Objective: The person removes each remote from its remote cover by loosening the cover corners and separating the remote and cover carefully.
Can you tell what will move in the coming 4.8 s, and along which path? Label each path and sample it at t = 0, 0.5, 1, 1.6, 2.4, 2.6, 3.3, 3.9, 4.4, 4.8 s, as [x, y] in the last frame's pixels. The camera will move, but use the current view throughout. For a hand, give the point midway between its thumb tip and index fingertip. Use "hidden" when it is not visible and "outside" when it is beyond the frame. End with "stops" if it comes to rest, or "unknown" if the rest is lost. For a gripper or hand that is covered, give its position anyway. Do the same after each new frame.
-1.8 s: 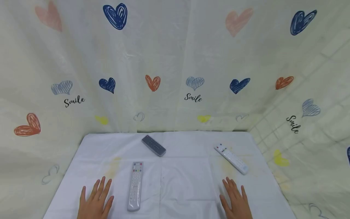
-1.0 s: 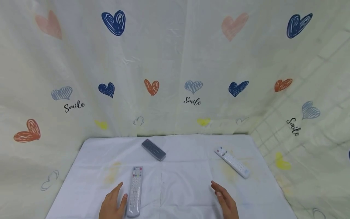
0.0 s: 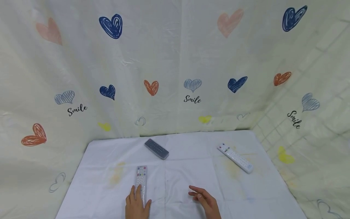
light gray remote control: [141, 188] [141, 188] [151, 190] [166, 193] [168, 196] [166, 197] [162, 197] [164, 200] [164, 200] [162, 198]
translucent silicone remote cover: [141, 190] [141, 189] [151, 191] [166, 194] [168, 196] [166, 197] [162, 198] [164, 201] [164, 200] [162, 198]
left hand: [149, 195] [146, 194] [153, 191] [167, 195] [172, 200] [171, 198] [166, 197] [169, 201] [169, 200] [166, 197]
right hand: [199, 190] [189, 200] [182, 204] [180, 208] [181, 209] [181, 211] [180, 210] [180, 215] [181, 214] [181, 211]

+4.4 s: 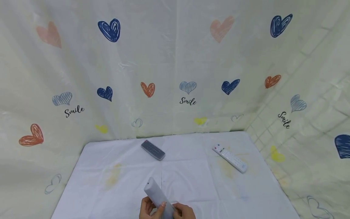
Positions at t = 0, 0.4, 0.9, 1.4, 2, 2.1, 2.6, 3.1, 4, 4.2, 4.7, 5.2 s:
left hand: [164, 199] [162, 196] [161, 195] [160, 193] [163, 191] stops

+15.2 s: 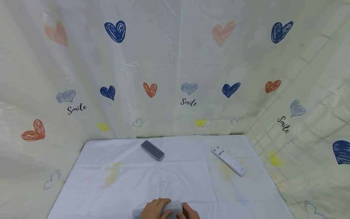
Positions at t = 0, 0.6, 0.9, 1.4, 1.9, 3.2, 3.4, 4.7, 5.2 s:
light gray remote control: [162, 210] [169, 210] [172, 209] stops
translucent silicone remote cover: [162, 210] [169, 210] [172, 209] stops
right hand: [181, 211] [181, 208] [185, 204] [185, 203] [187, 200] stops

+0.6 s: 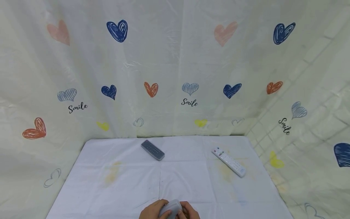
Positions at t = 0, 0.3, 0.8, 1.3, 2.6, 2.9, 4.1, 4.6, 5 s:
right hand: [181, 208] [184, 204] [185, 203] [187, 200] stops

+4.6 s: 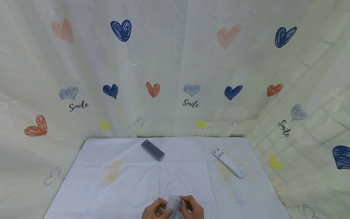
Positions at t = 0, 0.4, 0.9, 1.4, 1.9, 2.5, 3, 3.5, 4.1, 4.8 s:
left hand: [176, 208] [176, 207] [175, 205] [175, 205] [173, 203] [175, 199] [176, 196] [173, 196] [172, 196] [169, 200]
right hand: [185, 200] [185, 200] [181, 203] [182, 202] [180, 206] [183, 201] [187, 194] [184, 193] [182, 194] [181, 199]

